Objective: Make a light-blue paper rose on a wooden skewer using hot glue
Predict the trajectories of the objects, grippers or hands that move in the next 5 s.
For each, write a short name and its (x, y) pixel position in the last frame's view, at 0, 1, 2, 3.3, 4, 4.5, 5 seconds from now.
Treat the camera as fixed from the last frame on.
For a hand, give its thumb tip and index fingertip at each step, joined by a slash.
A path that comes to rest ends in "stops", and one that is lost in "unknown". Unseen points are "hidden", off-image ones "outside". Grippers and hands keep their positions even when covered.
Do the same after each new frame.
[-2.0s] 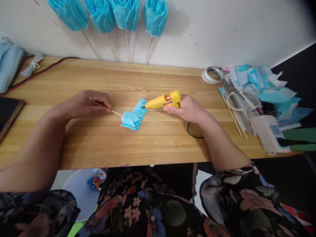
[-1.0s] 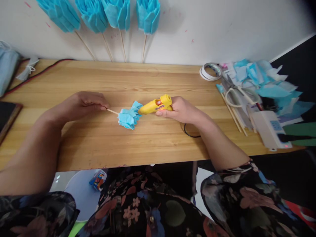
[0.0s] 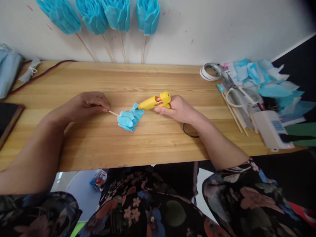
yellow hot glue gun: (157, 101) (161, 100) (159, 100) (159, 101) (162, 100) (163, 98) (162, 96)
right hand: (152, 110)/(156, 110) (157, 107)/(162, 110) (155, 109)/(156, 107) (154, 110)/(161, 111) (157, 109)/(165, 111) (157, 105)/(163, 109) (156, 103)/(162, 108)

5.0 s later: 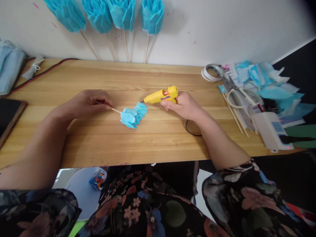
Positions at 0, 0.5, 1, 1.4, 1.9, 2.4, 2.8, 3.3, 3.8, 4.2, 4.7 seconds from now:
yellow hot glue gun: (164, 95) (162, 96) (164, 96) (166, 97) (168, 99) (169, 97) (168, 96) (167, 98) (172, 93) (164, 95) (163, 96)
right hand: (158, 103)/(164, 107) (156, 103)/(159, 104) (158, 104)/(158, 101) (160, 105)/(162, 103) (162, 108)/(165, 107) (163, 104)/(171, 108) (162, 105)/(165, 105) (162, 107)/(165, 106) (166, 102)/(173, 107) (158, 102)/(164, 108) (157, 104)/(157, 102)

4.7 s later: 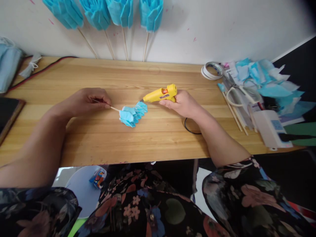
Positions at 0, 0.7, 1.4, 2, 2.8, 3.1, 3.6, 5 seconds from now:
light-blue paper rose on wooden skewer: (127, 116) (127, 114) (131, 112) (131, 113) (131, 115) (131, 116) (131, 116) (137, 114)
yellow hot glue gun: (162, 94) (184, 74) (205, 93) stops
left hand: (110, 106)/(107, 107) (109, 105)/(108, 106) (112, 106)/(112, 105) (112, 106)/(110, 106) (111, 107)/(111, 108) (112, 107)/(110, 108) (112, 107)/(111, 109) (114, 101)/(116, 106)
right hand: (157, 102)/(157, 100) (180, 83)/(185, 67) (154, 106)/(153, 107) (150, 105)/(149, 107) (149, 104)/(148, 105) (150, 104)/(149, 106) (149, 101)/(148, 103) (147, 95)/(151, 97)

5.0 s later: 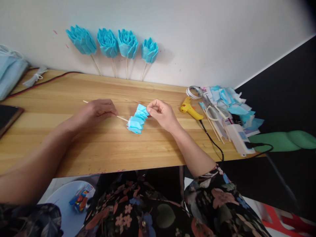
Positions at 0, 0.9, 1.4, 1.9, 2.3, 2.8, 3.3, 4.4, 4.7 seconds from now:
light-blue paper rose on wooden skewer: (135, 124) (134, 124) (134, 125) (134, 126) (134, 125) (134, 121) (133, 119) (122, 97) (119, 91)
left hand: (115, 112)/(115, 117) (115, 112)/(114, 117) (116, 114)/(113, 119) (115, 114)/(114, 119) (114, 114)/(113, 119) (114, 112)/(113, 116) (115, 111)/(113, 115) (111, 102)/(108, 103) (109, 97)/(104, 104)
right hand: (145, 109)/(148, 111) (141, 114)/(146, 116) (141, 117)/(144, 118) (140, 119)/(143, 119) (141, 112)/(138, 110) (142, 113)/(137, 96) (133, 126)/(128, 103) (154, 102)/(141, 96) (150, 103)/(152, 108)

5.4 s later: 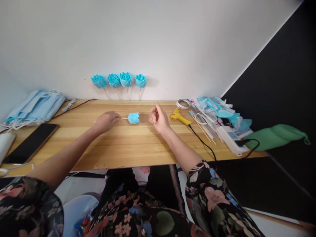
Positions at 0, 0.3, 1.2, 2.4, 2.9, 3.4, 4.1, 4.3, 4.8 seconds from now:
light-blue paper rose on wooden skewer: (132, 118) (133, 118) (133, 118) (133, 118) (133, 118) (135, 98) (137, 113) (139, 115) (139, 117)
left hand: (121, 117)/(120, 119) (143, 117)/(143, 117) (129, 122)/(126, 127) (125, 152)/(118, 160) (121, 119)/(124, 116) (130, 104)/(129, 105) (138, 114)/(137, 116) (138, 116)/(137, 114) (138, 115)/(137, 117)
right hand: (161, 97)/(152, 111) (158, 98)/(147, 115) (136, 118)/(131, 127) (180, 123)/(182, 118) (161, 118)/(159, 112) (148, 105)/(149, 92) (126, 125)/(129, 99) (127, 123)/(131, 109) (124, 126)/(130, 103)

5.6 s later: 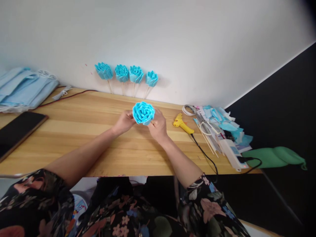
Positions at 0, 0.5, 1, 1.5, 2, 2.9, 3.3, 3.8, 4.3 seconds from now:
light-blue paper rose on wooden skewer: (143, 113) (147, 115) (142, 120) (135, 110) (134, 101) (141, 107) stops
left hand: (146, 117)/(143, 115) (143, 137)/(144, 90) (151, 131)/(152, 119) (144, 120)/(144, 105) (138, 115)/(140, 98) (140, 107)/(130, 116) (146, 116)/(135, 122) (122, 94)/(145, 106) (119, 91)/(140, 94)
right hand: (142, 116)/(136, 112) (145, 115)/(141, 115) (140, 119)/(139, 117) (141, 115)/(139, 116) (148, 111)/(145, 112) (146, 113)/(144, 109) (142, 114)/(143, 121) (149, 110)/(149, 122) (115, 142)/(115, 119)

